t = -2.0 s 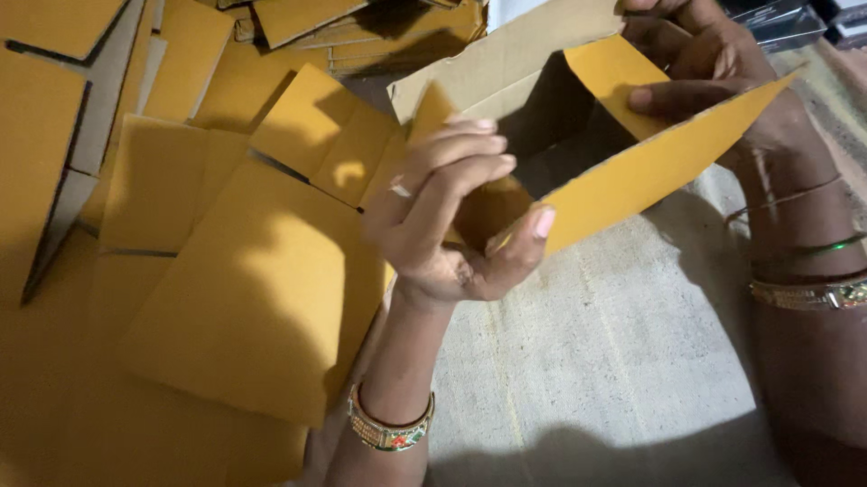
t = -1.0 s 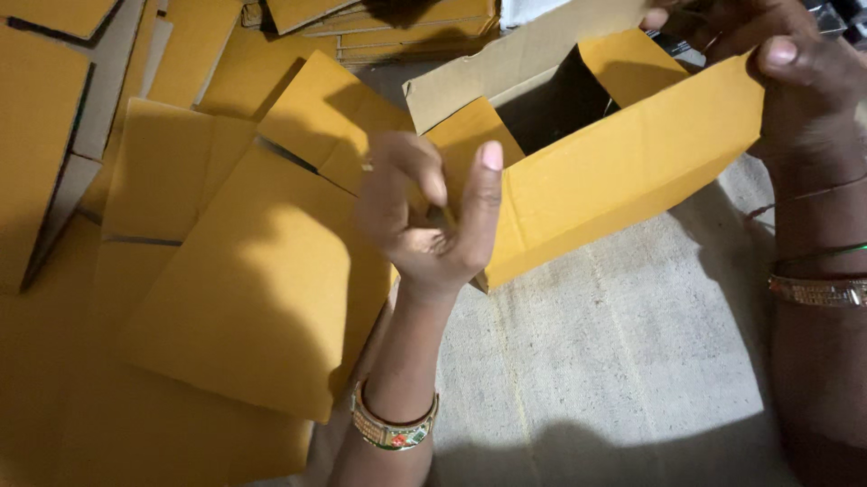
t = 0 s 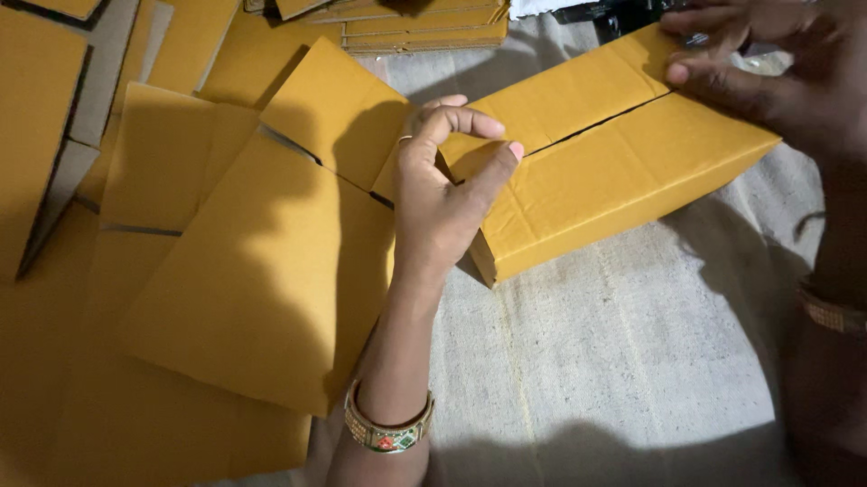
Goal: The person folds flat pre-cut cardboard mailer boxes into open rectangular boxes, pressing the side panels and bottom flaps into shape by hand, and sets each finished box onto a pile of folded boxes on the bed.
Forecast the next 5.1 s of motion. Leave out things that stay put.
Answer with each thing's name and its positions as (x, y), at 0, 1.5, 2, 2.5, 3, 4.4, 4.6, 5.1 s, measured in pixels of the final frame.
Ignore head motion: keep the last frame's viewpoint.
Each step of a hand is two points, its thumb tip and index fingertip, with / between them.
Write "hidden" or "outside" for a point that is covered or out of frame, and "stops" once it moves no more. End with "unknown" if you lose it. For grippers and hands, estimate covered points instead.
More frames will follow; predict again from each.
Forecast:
yellow cardboard mailer box: (596, 149) (585, 155) (596, 156) (573, 170) (572, 174) (551, 182) (552, 183) (543, 182)
left hand: (516, 149)/(494, 141) (486, 169)/(492, 121) (480, 166)/(466, 77) (519, 182)/(449, 100) (512, 193)/(441, 109) (493, 182)/(457, 122) (492, 181)/(456, 120) (488, 183)/(458, 130)
right hand: (674, 60)/(688, 64) (669, 91)/(663, 44) (505, 148)/(500, 83) (638, 44)/(635, 20) (548, 133)/(530, 85) (597, 95)/(596, 45) (576, 113)/(572, 51) (594, 89)/(593, 38)

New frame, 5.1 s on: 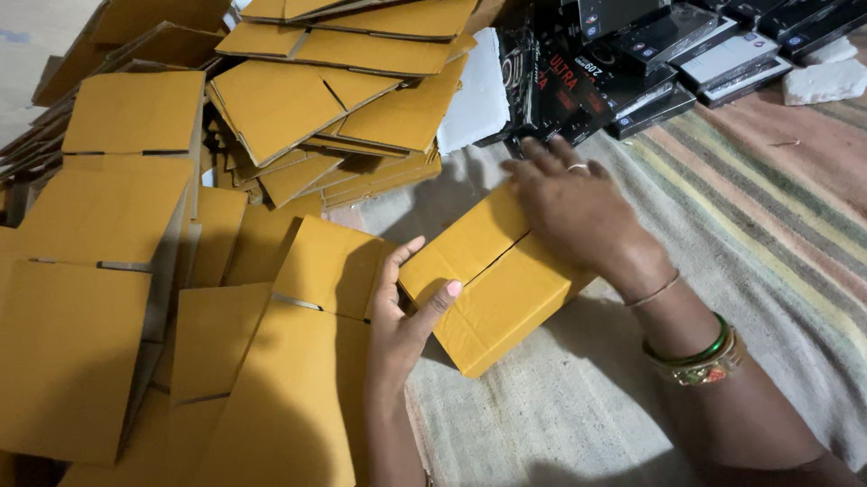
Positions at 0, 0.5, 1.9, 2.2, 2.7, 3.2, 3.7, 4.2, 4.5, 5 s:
yellow cardboard mailer box: (501, 271) (482, 265) (507, 202) (512, 222) (544, 254) (544, 254) (539, 262) (537, 262) stops
left hand: (455, 286)/(425, 244) (566, 308)/(474, 190) (507, 285)/(429, 231) (513, 312)/(474, 243) (532, 326)/(533, 302) (538, 320)/(484, 242) (532, 307)/(528, 306) (533, 303)/(441, 256) (529, 308)/(511, 295) (521, 316)/(466, 279)
right hand: (517, 193)/(506, 157) (503, 198)/(510, 182) (619, 78)/(543, 90) (569, 128)/(559, 154) (577, 178)/(588, 199) (592, 199)/(563, 179) (530, 172)/(555, 171) (547, 172)/(558, 168) (551, 144)/(554, 173) (519, 190)/(546, 205)

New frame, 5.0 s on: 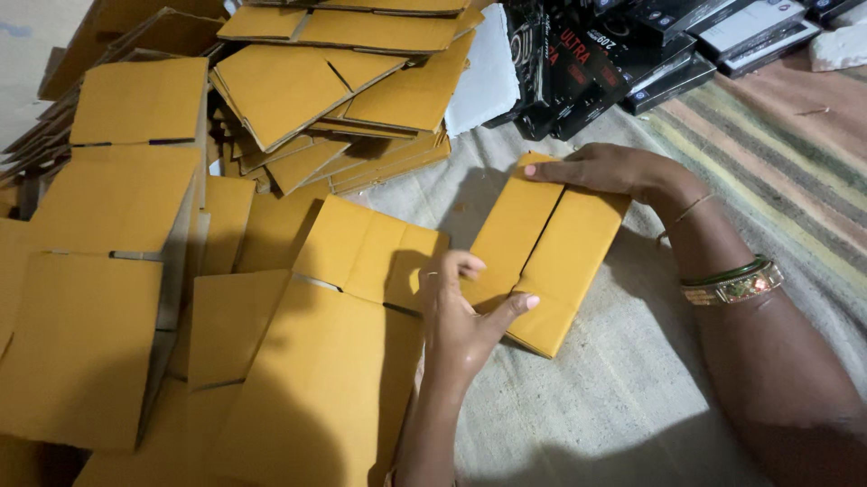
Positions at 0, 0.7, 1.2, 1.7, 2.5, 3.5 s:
yellow cardboard mailer box: (545, 250) (508, 210) (508, 203) (490, 198) (485, 219) (504, 214)
left hand: (535, 300)/(478, 263) (481, 252)/(417, 198) (451, 225)/(403, 179) (430, 208)/(335, 187) (580, 213)/(518, 112) (513, 231)/(404, 176)
right hand: (531, 172)/(558, 188) (541, 117)/(523, 117) (558, 125)/(539, 88) (552, 108)/(525, 90) (521, 127)/(492, 112) (539, 120)/(511, 107)

